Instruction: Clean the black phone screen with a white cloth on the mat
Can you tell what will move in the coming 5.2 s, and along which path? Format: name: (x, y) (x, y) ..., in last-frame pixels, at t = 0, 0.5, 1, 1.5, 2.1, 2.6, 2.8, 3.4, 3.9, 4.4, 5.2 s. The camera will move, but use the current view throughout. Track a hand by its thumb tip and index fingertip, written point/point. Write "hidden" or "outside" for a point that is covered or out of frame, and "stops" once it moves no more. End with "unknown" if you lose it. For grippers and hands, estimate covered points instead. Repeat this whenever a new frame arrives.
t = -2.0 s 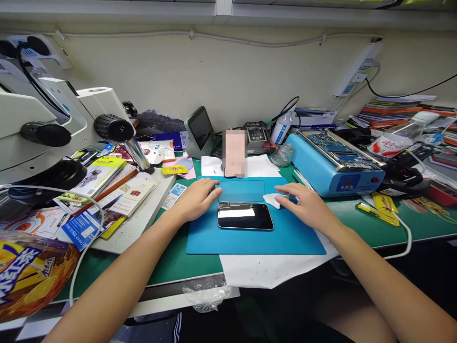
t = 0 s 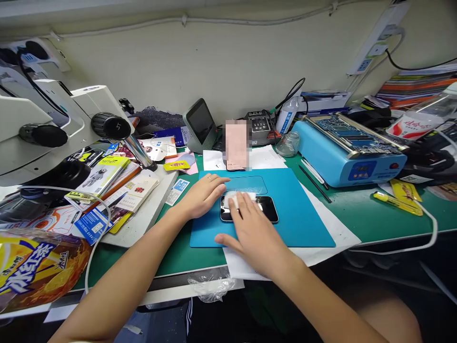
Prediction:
white cleaning cloth: (234, 199) (258, 217) (253, 201) (257, 201) (259, 209) (264, 206) (265, 204) (263, 205) (263, 203) (262, 201) (264, 211)
left hand: (224, 185)/(232, 182) (224, 185)/(231, 183) (226, 187)/(234, 185) (238, 212)/(238, 192) (237, 219)/(238, 200) (238, 219)/(238, 201) (239, 217)/(238, 201) stops
right hand: (214, 237)/(229, 200) (249, 254)/(249, 218) (237, 233)/(243, 201) (244, 230)/(250, 201) (245, 237)/(253, 205) (253, 235)/(259, 204) (256, 230)/(259, 201) (247, 232)/(253, 203) (249, 231)/(254, 201) (248, 228)/(253, 200) (252, 239)/(254, 208)

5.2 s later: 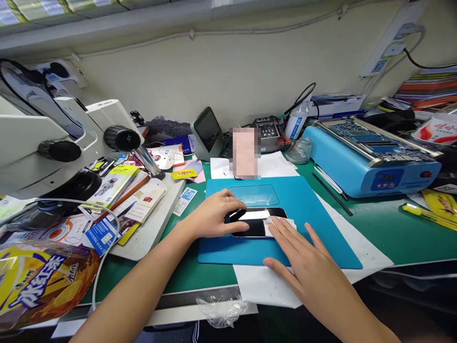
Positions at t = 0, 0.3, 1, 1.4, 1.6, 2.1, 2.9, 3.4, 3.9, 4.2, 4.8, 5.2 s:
white cleaning cloth: (277, 227) (277, 218) (281, 226) (281, 226) (278, 216) (276, 216) (279, 226) (245, 226) (240, 219) (239, 221) (235, 221) (231, 220)
left hand: (249, 228)/(249, 212) (250, 227)/(249, 211) (250, 225)/(250, 208) (245, 216)/(241, 204) (247, 220)/(243, 205) (243, 214)/(240, 207) (245, 218)/(242, 208) (237, 202)/(242, 208) (238, 204)/(243, 206) (238, 204)/(243, 206) (236, 201)/(243, 201) (235, 199)/(242, 202)
right hand: (264, 257)/(265, 221) (263, 248)/(265, 217) (266, 253)/(266, 222) (265, 253)/(266, 221) (264, 237)/(264, 212) (263, 240)/(264, 211) (265, 255)/(265, 221) (230, 274)/(236, 227) (223, 250)/(231, 216) (223, 251)/(229, 220) (221, 247)/(225, 219) (220, 242)/(222, 216)

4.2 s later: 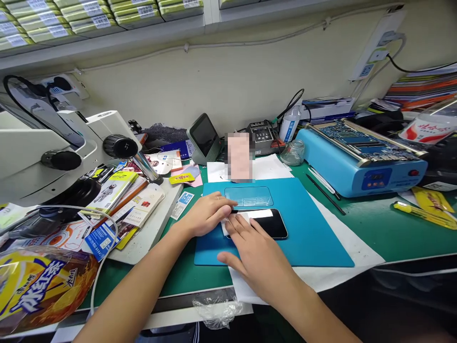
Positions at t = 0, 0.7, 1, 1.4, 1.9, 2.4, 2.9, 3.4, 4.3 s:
white cleaning cloth: (233, 223) (229, 223) (226, 222) (224, 231) (226, 225) (239, 219) (269, 216) (272, 217) (264, 221)
left hand: (230, 206)/(238, 208) (229, 203)/(237, 204) (227, 201)/(237, 204) (228, 202)/(238, 201) (227, 200)/(237, 200) (227, 200)/(236, 198) (227, 199)/(236, 201) (228, 202)/(236, 207) (228, 204)/(235, 208)
right hand: (217, 253)/(224, 222) (215, 248)/(220, 221) (214, 244)/(218, 219) (211, 255)/(216, 232) (214, 253)/(217, 225) (225, 245)/(229, 216) (256, 244)/(258, 214) (254, 248)/(262, 218) (253, 252)/(257, 215)

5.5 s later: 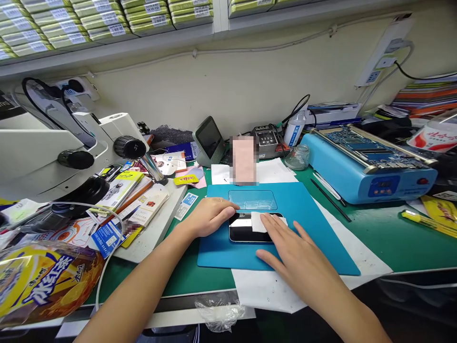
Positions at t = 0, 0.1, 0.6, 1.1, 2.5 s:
white cleaning cloth: (264, 223) (265, 225) (270, 230) (271, 232) (270, 222)
right hand: (257, 249)/(260, 216) (257, 251)/(261, 221) (260, 253)/(266, 224) (261, 252)/(266, 228) (264, 247)/(264, 221)

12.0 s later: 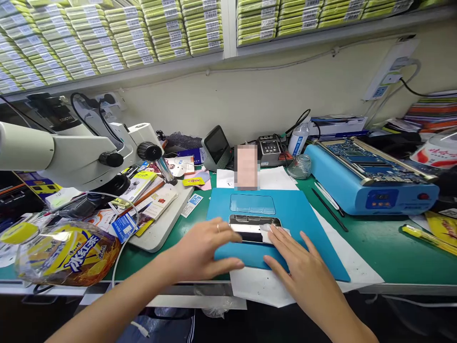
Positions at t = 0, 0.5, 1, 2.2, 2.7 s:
white cleaning cloth: (271, 233) (256, 220) (247, 233) hidden (298, 222)
left hand: (243, 264)/(241, 244) (241, 239)/(242, 208) (234, 223)/(241, 214) (236, 209)/(237, 189) (237, 208)/(239, 189)
right hand: (265, 258)/(265, 232) (239, 247)/(247, 219) (238, 263)/(240, 231) (263, 199)/(263, 191) (256, 200)/(263, 196)

